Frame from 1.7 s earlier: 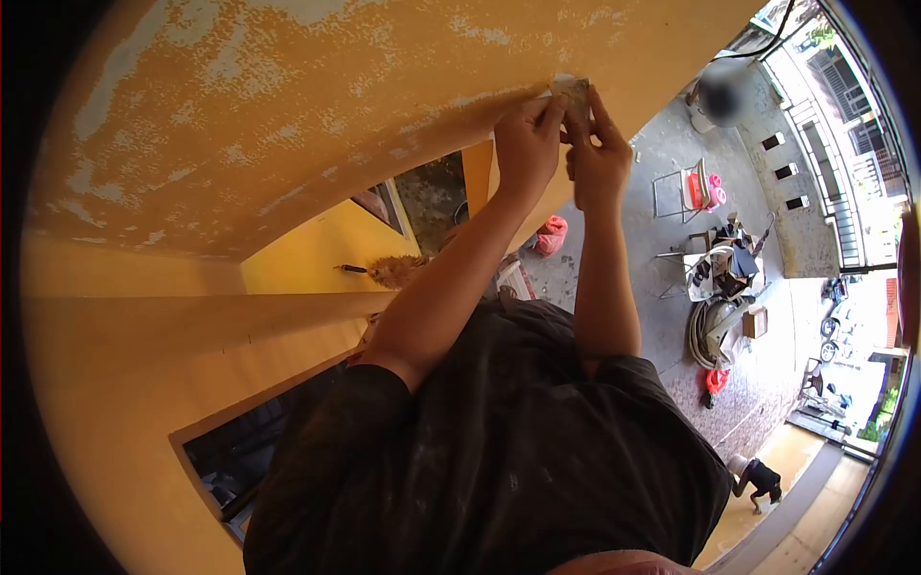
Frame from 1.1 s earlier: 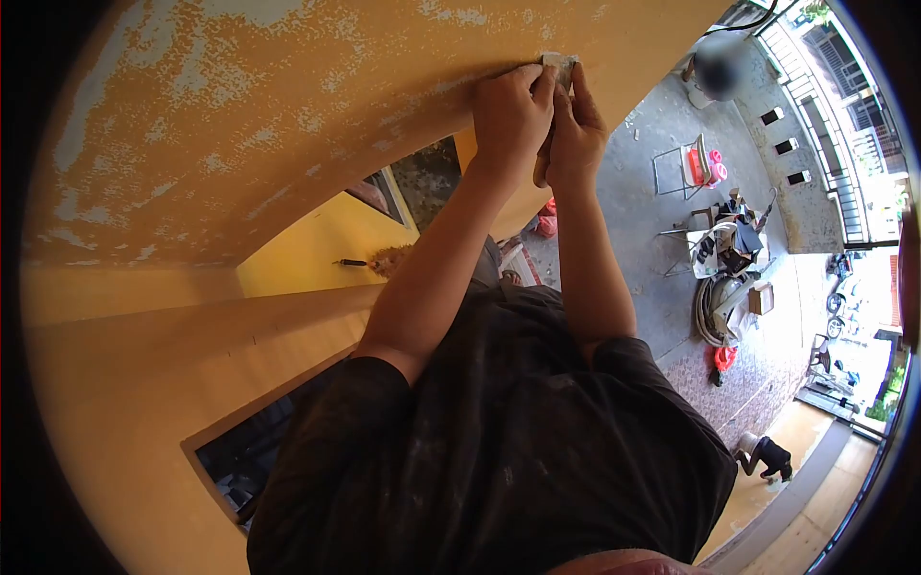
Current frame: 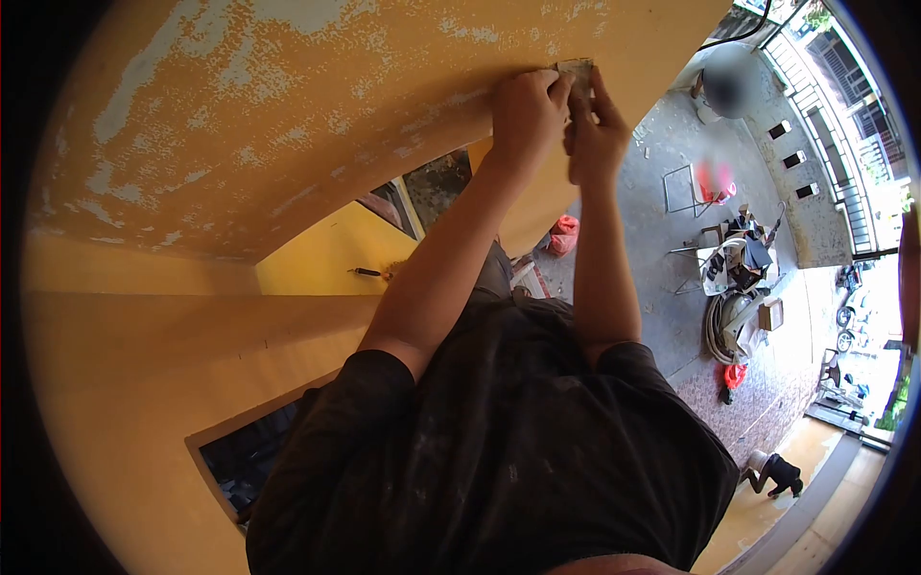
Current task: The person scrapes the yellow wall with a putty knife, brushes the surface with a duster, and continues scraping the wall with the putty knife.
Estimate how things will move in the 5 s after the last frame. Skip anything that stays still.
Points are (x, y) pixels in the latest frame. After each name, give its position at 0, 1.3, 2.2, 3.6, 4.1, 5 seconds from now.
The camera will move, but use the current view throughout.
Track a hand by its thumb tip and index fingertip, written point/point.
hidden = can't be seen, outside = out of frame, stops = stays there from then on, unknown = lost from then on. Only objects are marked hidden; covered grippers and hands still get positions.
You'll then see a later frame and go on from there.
metal putty knife: (578, 101) (538, 152) (514, 137) (509, 151) (507, 146) (523, 149)
left hand: (567, 81)/(554, 91) (525, 138)/(528, 142) (503, 138)/(514, 144) (497, 148)/(506, 152) (496, 145)/(505, 145) (507, 140)/(514, 146)
right hand: (574, 95)/(591, 76) (533, 154)/(548, 126) (519, 145)/(520, 118) (509, 156)/(516, 130) (509, 150)/(515, 123) (519, 153)/(544, 118)

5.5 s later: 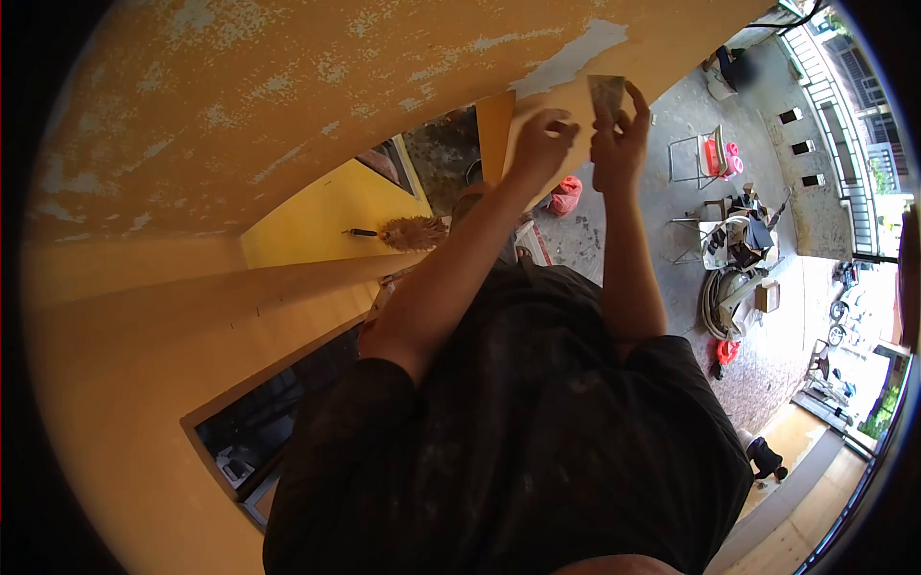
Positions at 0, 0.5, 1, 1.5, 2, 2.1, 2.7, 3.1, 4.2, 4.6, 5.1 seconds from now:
metal putty knife: (607, 112) (641, 186) (550, 95) (545, 86) (545, 87) (546, 87) (529, 79) (609, 136) (611, 148) (564, 93) (555, 87)
left hand: (576, 127)/(569, 119) (595, 182)/(587, 164) (529, 98)/(540, 111) (531, 96)/(540, 105) (530, 97)/(539, 109) (533, 96)/(544, 109) (515, 97)/(524, 106) (604, 114)/(597, 124) (581, 130)/(593, 133) (549, 88)/(558, 91) (541, 79)/(547, 84)
right hand: (598, 110)/(629, 89) (639, 172)/(639, 171) (551, 95)/(556, 93) (547, 89)/(555, 83) (550, 93)/(550, 80) (555, 94)/(555, 81) (535, 86)/(533, 68) (602, 126)/(601, 128) (613, 140)/(609, 145) (560, 93)/(568, 96) (554, 87)/(560, 90)

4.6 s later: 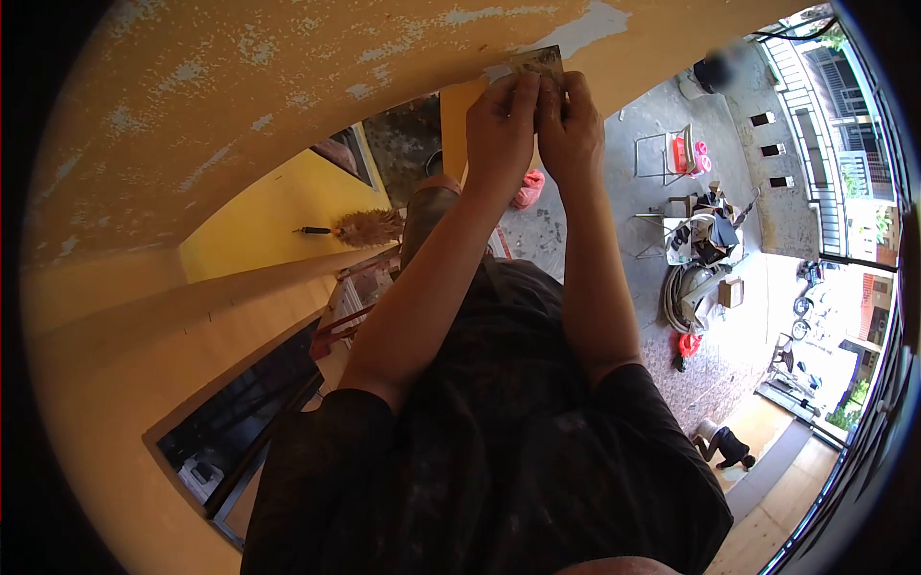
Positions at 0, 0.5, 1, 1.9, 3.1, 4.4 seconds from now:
metal putty knife: (545, 85) (535, 78) (537, 79) (548, 66) (551, 64) (589, 223)
left hand: (529, 79)/(538, 82) (521, 67)/(526, 74) (518, 61)/(523, 73) (530, 60)/(538, 68) (532, 55)/(543, 56) (365, 253)/(362, 269)
right hand: (542, 84)/(549, 89) (534, 77)/(540, 81) (534, 69)/(530, 73) (549, 61)/(543, 68) (549, 58)/(551, 63) (578, 223)/(585, 221)

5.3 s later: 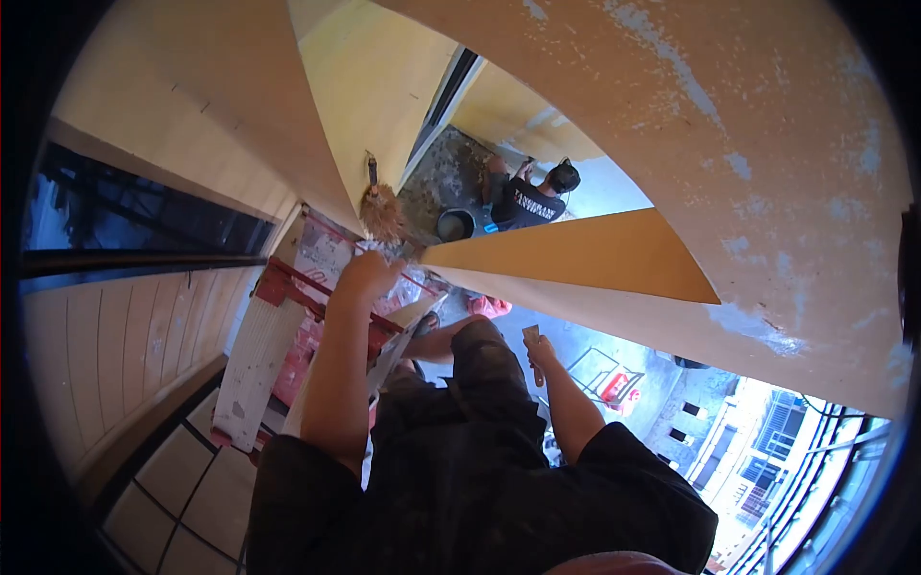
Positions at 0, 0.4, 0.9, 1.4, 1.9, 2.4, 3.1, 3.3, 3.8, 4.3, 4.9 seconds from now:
metal putty knife: (534, 348) (525, 326) hidden hidden hidden (540, 364) (738, 367) (744, 365) (759, 353) (757, 362) (748, 348)
left hand: (407, 263)/(379, 267) (417, 292)/(389, 293) (435, 281)/(411, 281) (430, 282)/(414, 278) (441, 285)/(419, 273) (612, 384)/(612, 356) (728, 377)/(718, 365) (749, 359)/(741, 348) (768, 344)/(757, 337) (761, 354)/(755, 346) (764, 353)/(754, 342)
right hand: (523, 339)/(531, 343) (514, 317)/(519, 322) (506, 396)/(506, 396) (536, 406)/(541, 398) (499, 346)/(508, 335) (532, 370)/(554, 349) (718, 369)/(758, 365) (728, 367)/(761, 359) (744, 355)/(780, 360) (739, 356)/(776, 362) (732, 337)/(757, 339)

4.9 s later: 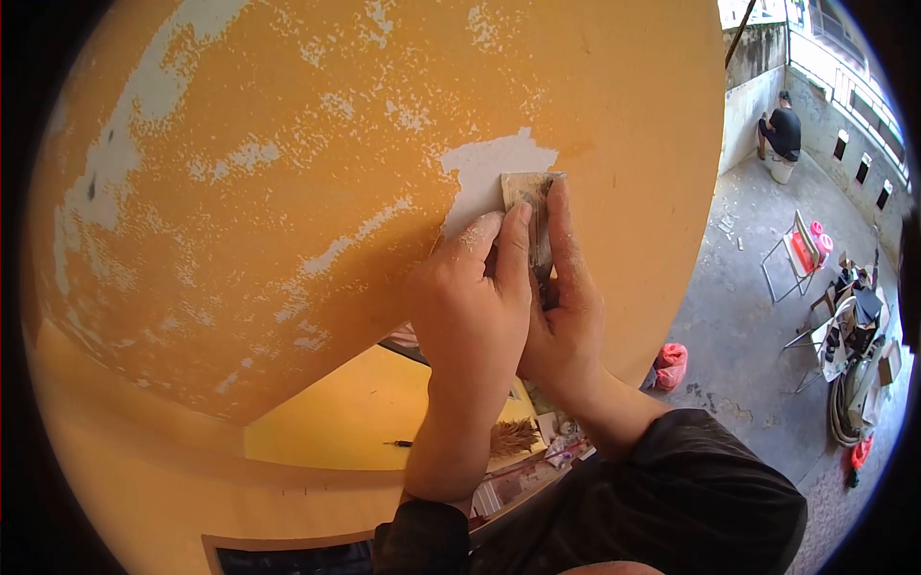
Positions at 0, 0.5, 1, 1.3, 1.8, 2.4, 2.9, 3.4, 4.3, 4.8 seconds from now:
metal putty knife: (535, 233) (528, 238) (515, 237) (511, 235) (516, 237) (514, 215) (505, 202) (509, 198) (501, 169) (677, 284)
left hand: (519, 213)/(511, 230) (514, 222)/(495, 226) (497, 221)/(473, 227) (493, 219)/(480, 228) (502, 221)/(492, 232) (494, 205)/(487, 209) (485, 189)/(478, 197) (486, 180)/(475, 188) (469, 160)/(473, 204) (667, 287)/(654, 285)
right hand: (513, 266)/(552, 192) (516, 271)/(550, 189) (490, 275)/(535, 192) (487, 272)/(531, 191) (496, 272)/(538, 192) (515, 257)/(530, 160) (510, 244)/(516, 144) (510, 233)/(512, 140) (492, 204)/(493, 107) (652, 295)/(686, 233)

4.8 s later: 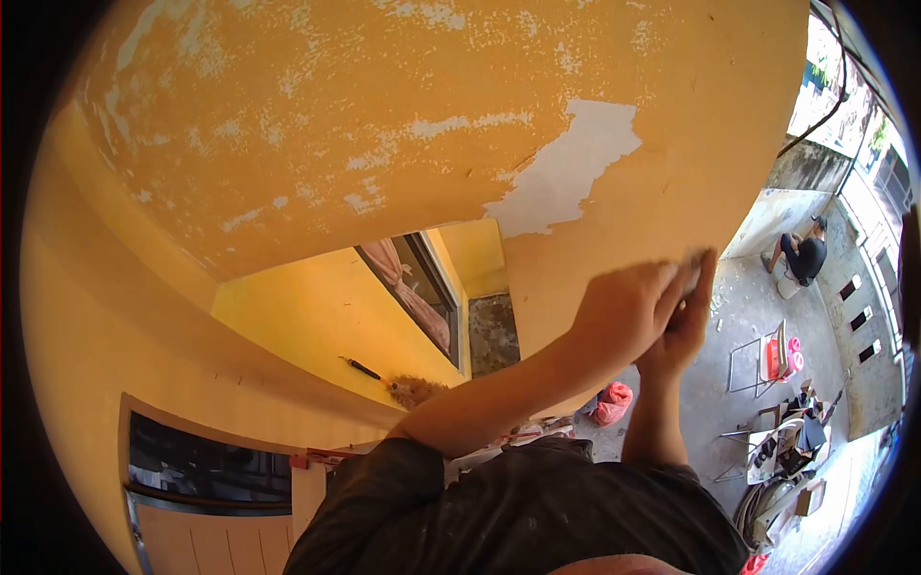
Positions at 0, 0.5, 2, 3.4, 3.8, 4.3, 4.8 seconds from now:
metal putty knife: (685, 287) hidden (651, 426) (527, 239) (522, 234) (523, 229) (531, 226)
left hand: (680, 282)/(670, 278) (613, 403)/(602, 389) (609, 393)/(604, 392) (519, 252)/(534, 263) (517, 251)/(533, 258) (517, 247)/(533, 260) (527, 243)/(546, 255)
right hand: (661, 291)/(703, 255) (636, 464)/(645, 453) (650, 434)/(660, 408) (541, 270)/(527, 217) (536, 261)/(520, 214) (537, 259)/(522, 210) (549, 258)/(527, 208)

